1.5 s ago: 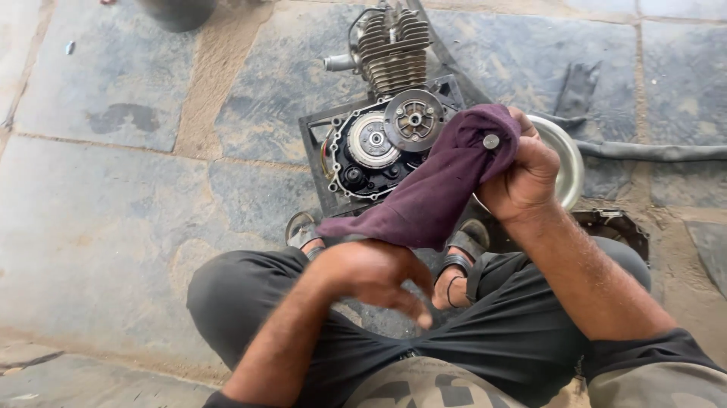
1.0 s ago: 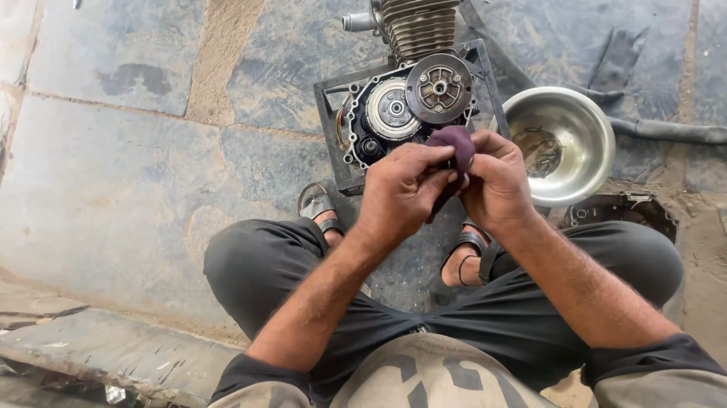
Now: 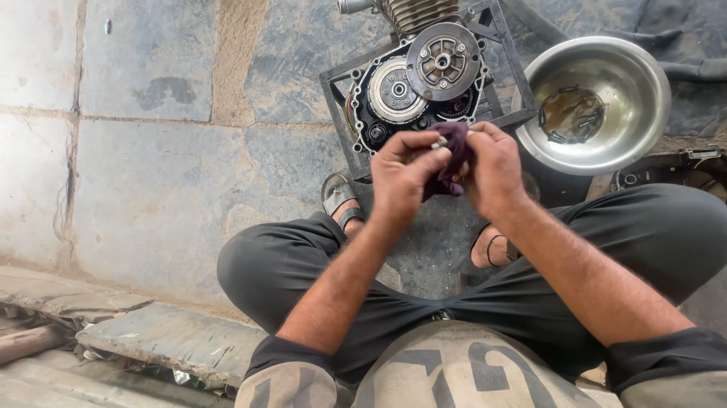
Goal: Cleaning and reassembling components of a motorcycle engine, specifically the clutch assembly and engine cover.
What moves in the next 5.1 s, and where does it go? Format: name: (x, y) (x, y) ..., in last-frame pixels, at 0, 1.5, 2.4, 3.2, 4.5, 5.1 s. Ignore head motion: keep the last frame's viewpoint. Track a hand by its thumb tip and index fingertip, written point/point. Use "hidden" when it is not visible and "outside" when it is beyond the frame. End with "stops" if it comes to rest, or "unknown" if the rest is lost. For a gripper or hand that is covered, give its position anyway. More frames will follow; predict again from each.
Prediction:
purple cloth rag: (449, 159) (444, 199) (443, 178) (443, 173) (468, 158) (462, 165)
small metal pin with round head: (438, 143) (448, 144) hidden hidden hidden (384, 94)
left hand: (441, 154)/(437, 139) (451, 147)/(447, 143) (451, 142)/(437, 156) (418, 124)/(414, 110) (383, 100)/(386, 87) (392, 112)/(369, 76)
right hand: (467, 134)/(463, 135) (455, 142)/(456, 155) (446, 152)/(449, 153) (483, 119)/(479, 130) (508, 112)/(500, 127) (503, 116)/(498, 130)

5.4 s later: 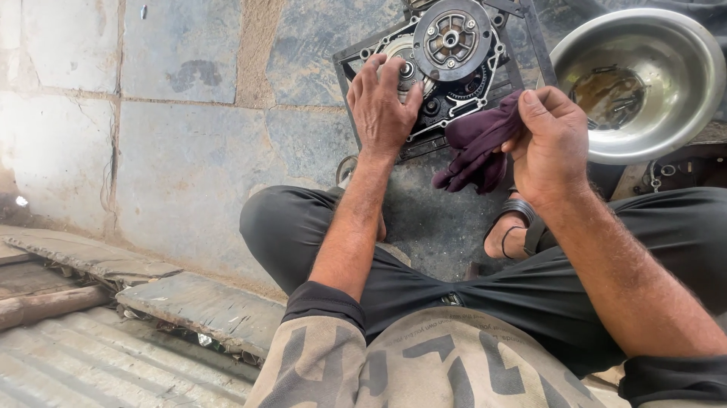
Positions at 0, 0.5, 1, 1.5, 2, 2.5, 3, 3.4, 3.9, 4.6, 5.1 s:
purple cloth rag: (479, 145) (479, 144) (474, 139) (431, 140) (453, 176) (475, 210) (473, 180) (455, 192) (446, 196) (439, 209) (432, 230)
engine clutch cover with brown interior: (686, 170) (686, 170) (686, 170) (686, 170) (686, 170) (686, 170) (686, 170) (686, 170) outside outside outside
left hand: (415, 86)/(398, 62) (428, 93)/(408, 68) (433, 103)/(399, 59) (454, 154)/(402, 85) (481, 193)/(432, 95) (483, 176)/(465, 108) (459, 185)/(449, 178) (419, 217)/(418, 209) (414, 229)/(414, 222) (422, 250)/(420, 227) (456, 179)/(447, 130)
right hand: (528, 94)/(521, 107) (524, 90)/(516, 104) (518, 87)/(510, 102) (430, 162)/(430, 157) (446, 126)/(454, 127) (459, 136)/(462, 134) outside (689, 228)/(659, 239) (684, 219)/(673, 208) outside outside

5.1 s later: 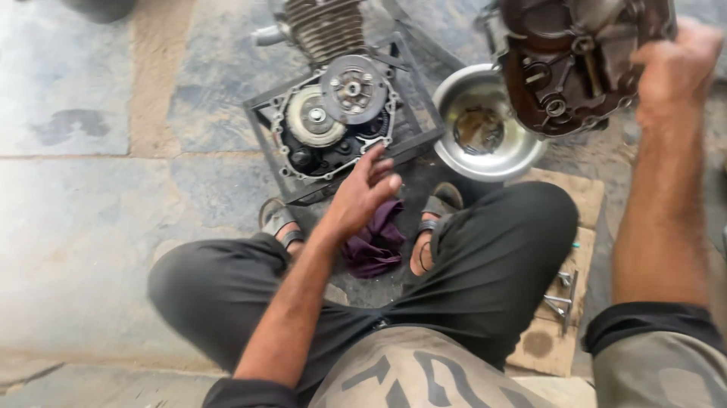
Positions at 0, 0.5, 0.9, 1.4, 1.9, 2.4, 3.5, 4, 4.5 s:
engine clutch cover with brown interior: (579, 51) (337, 106) (319, 126) (278, 107) (281, 113) (280, 115) (284, 110) stops
left hand: (397, 183)/(379, 146) (304, 162)/(281, 132) (302, 157)/(292, 146) (267, 146)/(271, 137) (270, 147)/(262, 142) (270, 147)/(264, 142) (272, 147)/(269, 143) stops
right hand: (635, 68)/(635, 54) (408, 59)/(409, 60) (374, 77)/(371, 57) (407, 84)/(394, 74) (387, 92)/(371, 78) (391, 91)/(381, 88) (394, 60)/(383, 64) (374, 79)/(372, 87) (383, 81)/(382, 83)

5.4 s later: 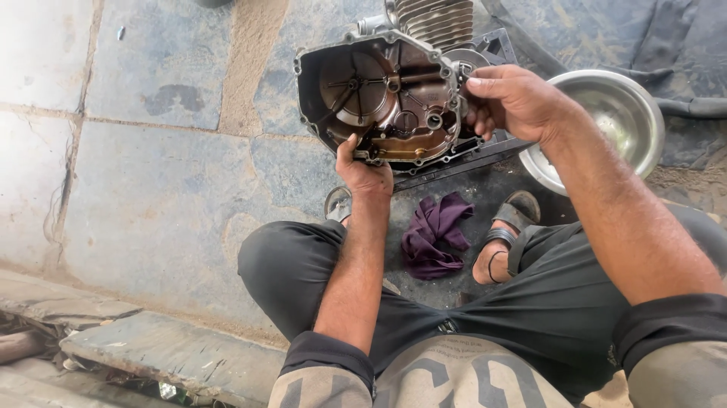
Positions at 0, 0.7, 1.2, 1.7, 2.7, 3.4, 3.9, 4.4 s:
engine clutch cover with brown interior: (384, 97) (387, 94) (401, 87) (411, 88) (413, 87) (407, 87) (405, 87) (296, 55)
left hand: (351, 136)/(357, 127) (348, 133)/(351, 121) (361, 128)/(360, 122) (372, 129)/(364, 124) (372, 129)/(365, 126) (371, 127)/(359, 119) (366, 127)/(367, 122) (254, 72)/(252, 48)
right hand: (469, 82)/(464, 97) (489, 82)/(495, 95) (509, 44)/(476, 67) (503, 48)/(478, 66) (497, 64)/(486, 80) (517, 36)/(490, 66) (511, 54)/(477, 59) unknown

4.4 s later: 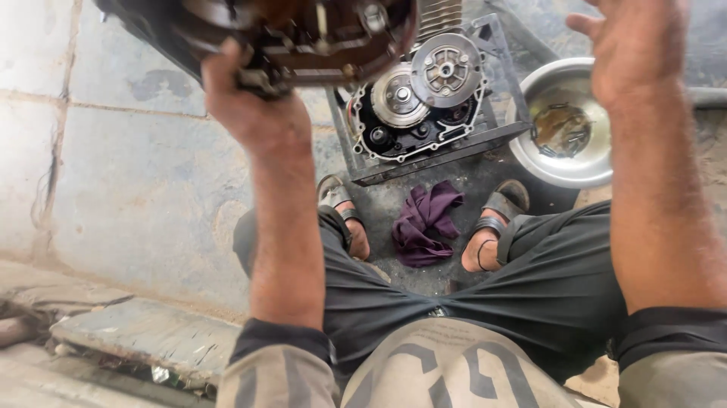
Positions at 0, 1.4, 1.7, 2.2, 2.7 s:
engine clutch cover with brown interior: (284, 28) (474, 46) (471, 53) (473, 61) (478, 66)
left hand: (237, 47)/(235, 20) (376, 86)/(394, 62) (340, 79)/(378, 64) (340, 84)/(382, 71) (358, 90)/(384, 88)

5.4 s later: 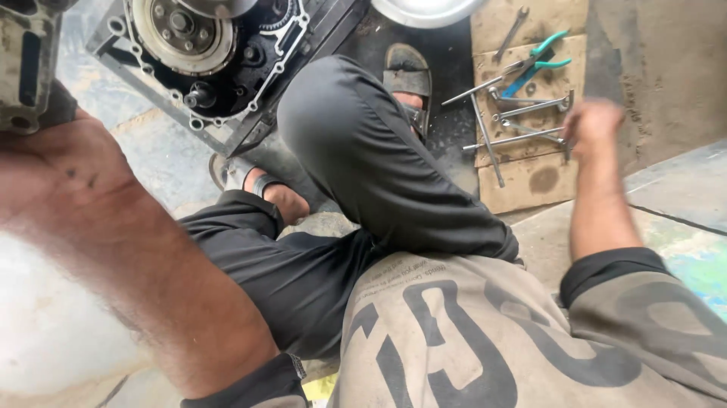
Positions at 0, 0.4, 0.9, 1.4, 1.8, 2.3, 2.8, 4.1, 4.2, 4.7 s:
purple cloth rag: (318, 171) (318, 171) (318, 171) (318, 171) (339, 152) (358, 158) (170, 214) (203, 96) (210, 97) (210, 101)
engine clutch cover with brown interior: (25, 57) (34, 47) (40, 60) (12, 23) outside outside outside outside outside outside
left hand: (41, 109)/(37, 106) (30, 69)/(12, 62) outside outside outside outside outside/(19, 72) (79, 51)/(91, 51) (80, 54)/(94, 52) (77, 52)/(94, 39)
right hand: (584, 100)/(577, 104) (487, 135)/(489, 131) (486, 98)/(479, 106) unknown

